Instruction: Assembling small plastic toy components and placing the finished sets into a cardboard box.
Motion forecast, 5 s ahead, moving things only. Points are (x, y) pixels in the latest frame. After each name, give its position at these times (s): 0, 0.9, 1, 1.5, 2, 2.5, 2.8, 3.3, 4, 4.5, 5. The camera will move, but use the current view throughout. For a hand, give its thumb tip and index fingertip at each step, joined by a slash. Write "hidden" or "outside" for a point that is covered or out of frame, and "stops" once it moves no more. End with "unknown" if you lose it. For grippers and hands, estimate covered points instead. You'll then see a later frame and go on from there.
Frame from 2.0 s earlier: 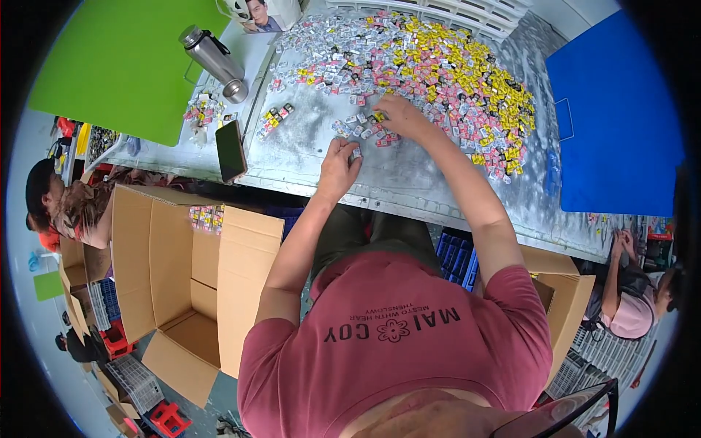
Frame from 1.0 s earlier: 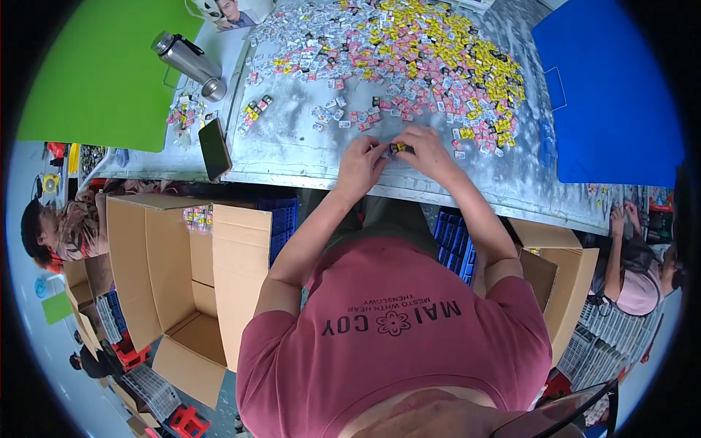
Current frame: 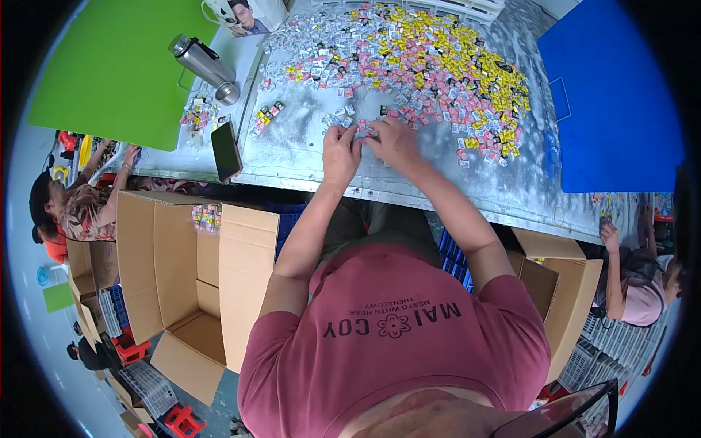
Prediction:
left hand: (359, 140)/(355, 127) (385, 121)/(382, 120) (388, 121)/(386, 120) (383, 130)/(380, 125) (371, 137)/(368, 125) (367, 143)/(364, 131) (366, 144)/(364, 131) unknown
right hand: (370, 140)/(375, 131) (398, 119)/(390, 106) (402, 119)/(395, 105) (402, 124)/(395, 109) (386, 133)/(381, 121) (380, 142)/(377, 129) (383, 142)/(381, 129) (385, 109)/(386, 101) (411, 97)/(410, 93) (438, 90)/(434, 81) (435, 92)/(431, 82)

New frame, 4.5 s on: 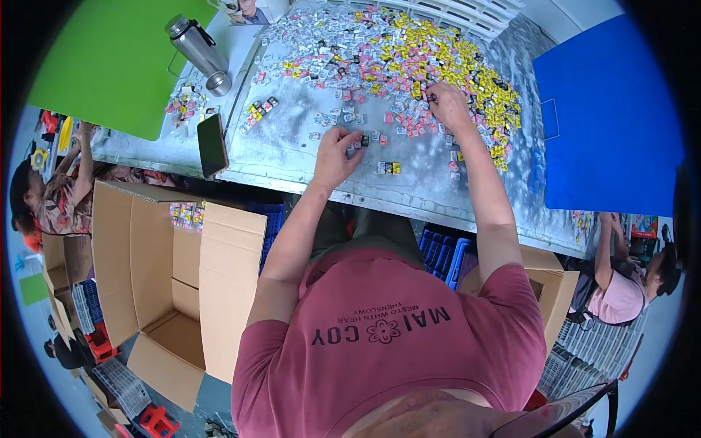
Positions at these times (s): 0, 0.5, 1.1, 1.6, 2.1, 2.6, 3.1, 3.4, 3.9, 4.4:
small black toy piece: (432, 97) (433, 100) hidden hidden hidden (388, 129) (387, 133) (389, 143) hidden hidden
right hand: (433, 101)/(430, 93) (431, 104)/(427, 93) (388, 130)/(391, 119) (374, 93)/(375, 84) (368, 143)/(363, 131) (389, 137)/(388, 125) (390, 135)/(384, 123) (392, 148)/(388, 129) (379, 143)/(372, 129) (380, 146)/(375, 135)

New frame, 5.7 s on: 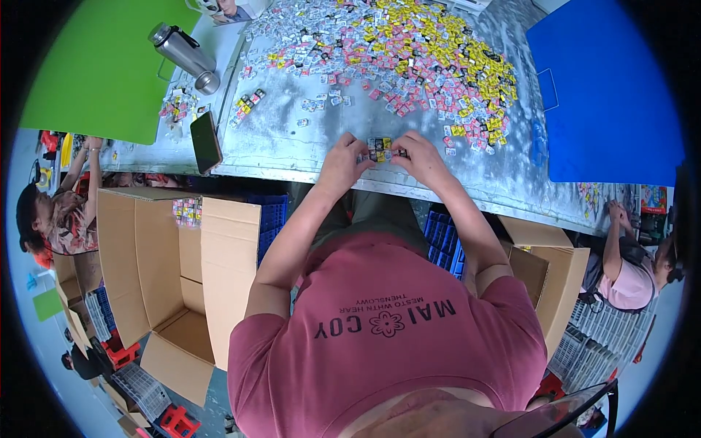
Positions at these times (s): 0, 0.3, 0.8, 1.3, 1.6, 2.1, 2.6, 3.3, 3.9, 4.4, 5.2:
white, black and yellow toy strip: (380, 143) (380, 143) (380, 143) (380, 143) (385, 141) (381, 141) (382, 150) (246, 101) (239, 102) stops
pink, black and yellow toy strip: (378, 155) (378, 155) (378, 155) (373, 154) (390, 155) (392, 154) (390, 160) (253, 101) (245, 107) stops
left hand: (370, 164)/(364, 152) (364, 165)/(362, 153) (356, 162)/(354, 154) (357, 161)/(354, 158) (379, 176)/(379, 147) (372, 171)/(378, 139) (378, 169)/(385, 138) (254, 113)/(239, 93) (313, 123)/(302, 95) (363, 120)/(359, 91) (341, 68)/(322, 50)
right hand: (394, 161)/(395, 151) (398, 162)/(398, 152) (401, 160)/(402, 156) (388, 158)/(397, 152) (392, 162)/(396, 150) (445, 145)/(456, 127) (531, 146)/(534, 154) (532, 150)/(533, 154) (535, 151)/(535, 154) (535, 153)/(534, 153) (468, 149)/(468, 151)

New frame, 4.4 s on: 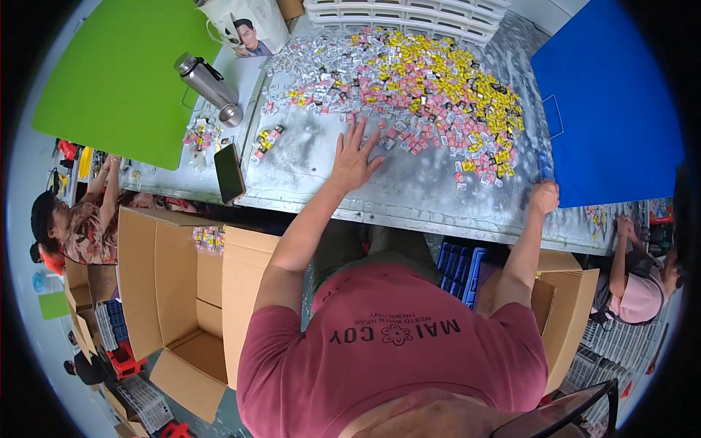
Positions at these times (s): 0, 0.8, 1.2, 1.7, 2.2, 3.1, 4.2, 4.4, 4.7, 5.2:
left hand: (378, 157)/(374, 130) (357, 106)/(338, 88) (387, 135)/(394, 123) (360, 160)/(359, 135) (357, 164)/(357, 142) (346, 173)/(343, 158) (356, 172)/(354, 156) stops
right hand: (543, 180)/(543, 180) (477, 183)/(478, 185) (405, 203)/(406, 194) (423, 131)/(420, 122) (384, 150)/(381, 140) (391, 158)/(387, 149) (382, 153)/(375, 145) (389, 147)/(383, 139) (379, 157)/(374, 148) (369, 158)/(372, 149)

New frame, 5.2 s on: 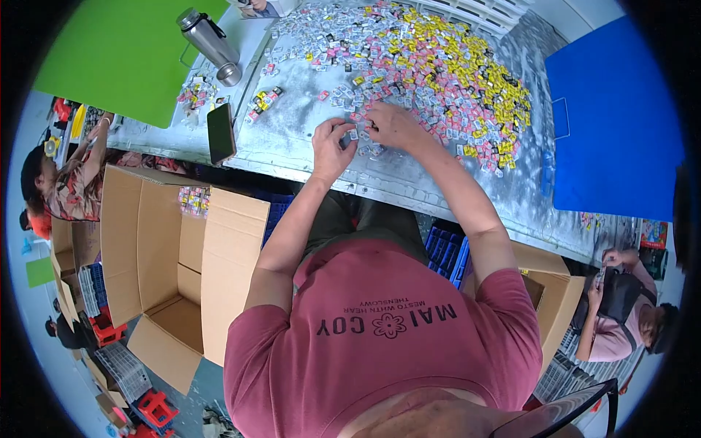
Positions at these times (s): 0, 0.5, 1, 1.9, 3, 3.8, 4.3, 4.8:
left hand: (354, 143)/(353, 126) (384, 170)/(390, 152) (383, 166)/(388, 151) (364, 149)/(369, 135) (348, 109)/(348, 101) (331, 112)/(330, 104) (298, 113)/(290, 103) (295, 113)/(288, 104)
right hand: (369, 129)/(372, 121) (399, 167)/(401, 159) (399, 167)/(404, 162) (390, 168)/(400, 162) (383, 153)/(388, 155) (387, 155)/(393, 157) stops

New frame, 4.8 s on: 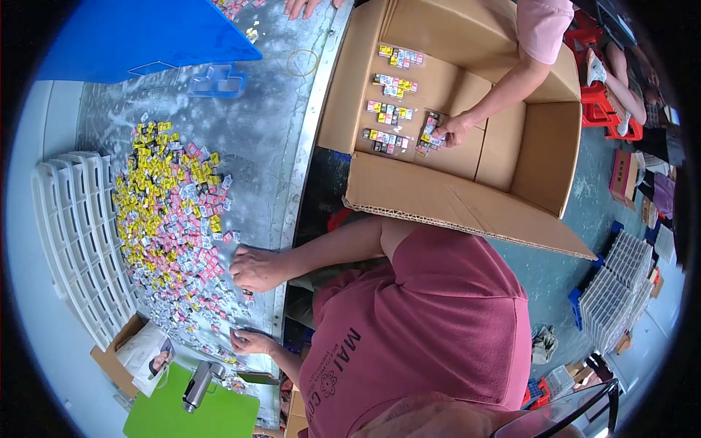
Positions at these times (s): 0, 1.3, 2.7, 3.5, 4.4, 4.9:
left hand: (234, 331)/(230, 332) (233, 332)/(230, 330) (243, 324)/(238, 323) (247, 312)/(238, 313) (248, 306)/(238, 310) (248, 309)/(242, 315)
right hand: (246, 289)/(249, 284) (244, 291)/(247, 285) (254, 284)/(254, 278) (222, 290)/(216, 289) (204, 280)/(199, 284) (234, 312)/(230, 308)

